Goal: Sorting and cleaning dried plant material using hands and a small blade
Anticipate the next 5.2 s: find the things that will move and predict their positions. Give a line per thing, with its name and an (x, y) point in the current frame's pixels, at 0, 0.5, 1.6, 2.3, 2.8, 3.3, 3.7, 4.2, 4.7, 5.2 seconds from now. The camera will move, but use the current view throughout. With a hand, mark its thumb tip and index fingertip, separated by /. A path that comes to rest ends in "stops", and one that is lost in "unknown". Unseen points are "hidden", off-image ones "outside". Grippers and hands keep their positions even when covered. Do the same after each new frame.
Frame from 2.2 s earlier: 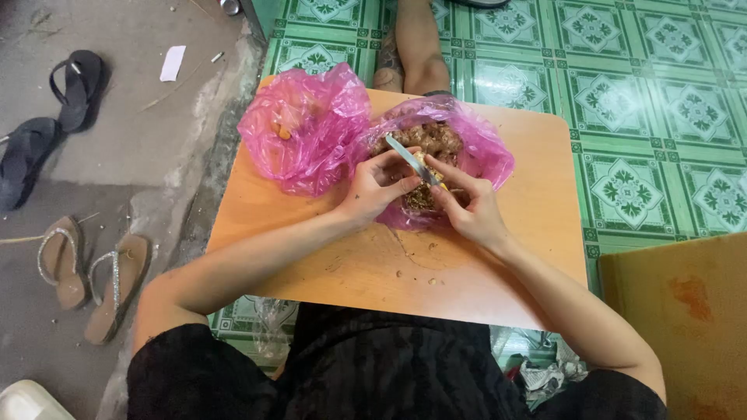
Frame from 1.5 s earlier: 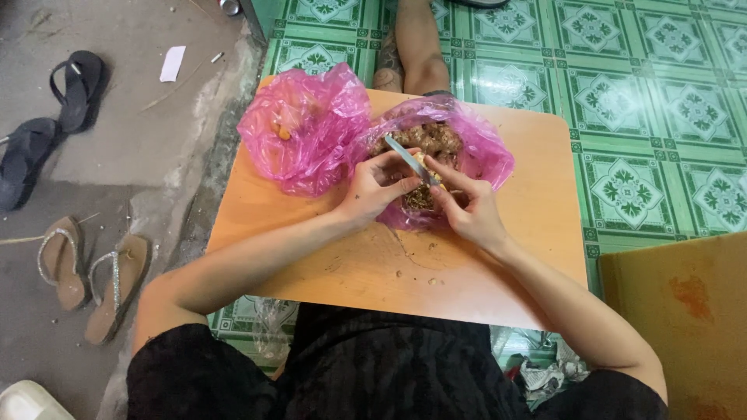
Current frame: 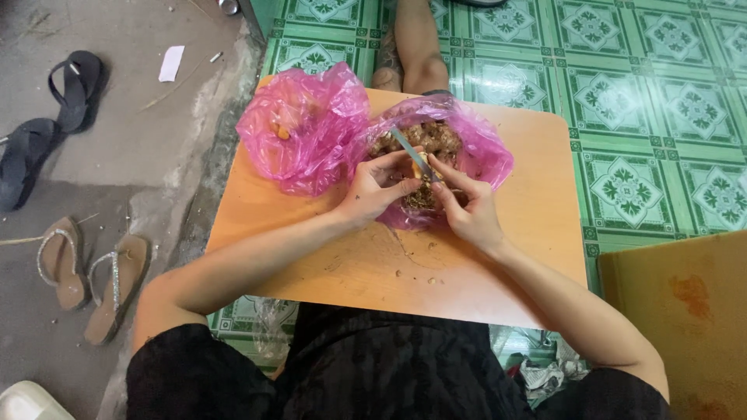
small knife with yellow handle: (416, 157) (426, 153) (426, 152) (430, 151) (423, 152) (415, 160) (417, 161) (441, 140) (443, 139) (422, 153)
right hand: (434, 184)/(429, 156) (440, 179)/(437, 145) (442, 178)/(439, 143) (443, 174)/(441, 140) (440, 180)/(433, 156) (437, 185)/(430, 153) (433, 182)/(425, 157) (453, 169)/(447, 144) (456, 169)/(451, 142) (440, 181)/(435, 155)

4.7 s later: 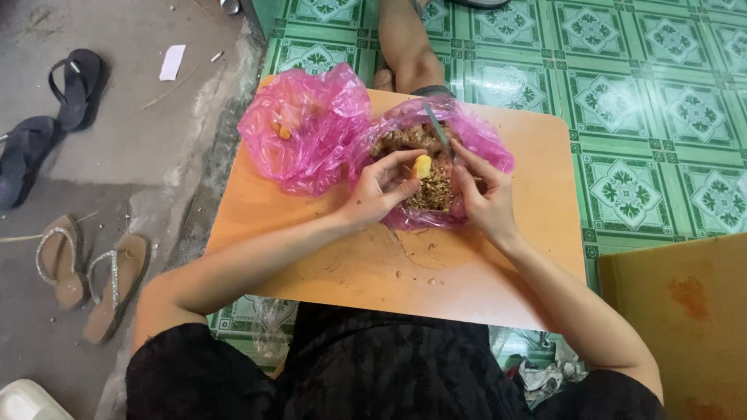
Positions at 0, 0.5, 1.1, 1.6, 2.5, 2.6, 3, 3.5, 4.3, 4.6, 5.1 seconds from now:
small knife with yellow handle: (444, 140) (422, 154) (432, 146) (424, 152) (425, 151) (418, 156) (413, 163) (416, 161) (420, 156) (414, 162) (417, 157)
left hand: (424, 181)/(426, 148) (417, 176)/(420, 147) (414, 173)/(420, 146) (421, 178)/(417, 145) (417, 171)/(418, 150) (417, 172)/(415, 150) (420, 175)/(415, 158) stops
right hand: (456, 170)/(452, 143) (440, 182)/(435, 156) (449, 176)/(442, 150) (441, 179)/(440, 143) (445, 180)/(437, 154) (436, 184)/(431, 153) (433, 190)/(427, 160) (435, 188)/(426, 163) (439, 183)/(429, 160) (435, 188)/(431, 155) (438, 185)/(432, 154)

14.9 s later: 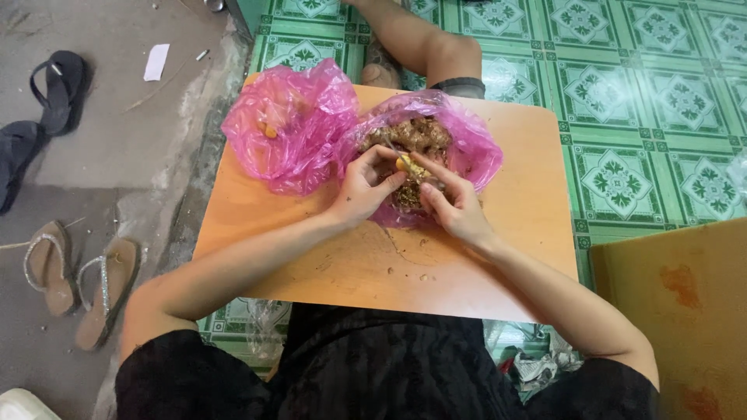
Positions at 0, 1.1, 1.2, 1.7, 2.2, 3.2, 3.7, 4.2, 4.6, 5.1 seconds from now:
small knife with yellow handle: (406, 162) (410, 161) (413, 156) (411, 159) (407, 160) (422, 156) (404, 156) (400, 162) (411, 151) (405, 159)
left hand: (408, 174)/(403, 156) (410, 174)/(405, 154) (410, 174)/(405, 153) (409, 173)/(404, 154) (407, 173)/(402, 153) (410, 170)/(405, 136) (413, 172)/(411, 147) (412, 176)/(412, 151) stops
right hand: (424, 184)/(413, 153) (425, 180)/(415, 155) (429, 176)/(419, 155) (426, 179)/(415, 156) (425, 181)/(414, 154) (438, 169)/(428, 144) (424, 184)/(419, 149) (417, 184)/(412, 149) (427, 176)/(419, 149) (423, 182)/(415, 149)

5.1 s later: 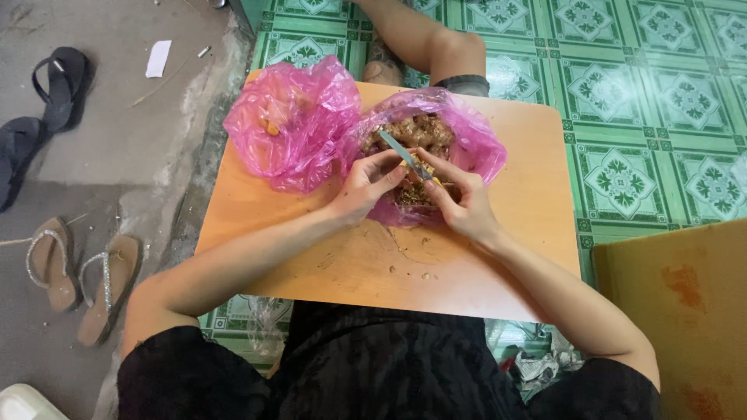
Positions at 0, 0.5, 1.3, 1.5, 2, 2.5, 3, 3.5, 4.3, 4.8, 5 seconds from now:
small knife with yellow handle: (407, 157) (414, 151) (418, 151) (406, 161) (405, 161) (423, 156) (405, 159) (403, 164) (423, 150) (404, 161) (407, 156)
left hand: (405, 168)/(414, 154) (408, 174)/(416, 155) (408, 172)/(418, 156) (408, 174)/(416, 155) (412, 177)/(417, 155) (413, 177)/(420, 151) (413, 177)/(415, 152) (417, 186)/(413, 156) (416, 184)/(415, 156) (412, 181)/(410, 158) (409, 183)/(407, 160)

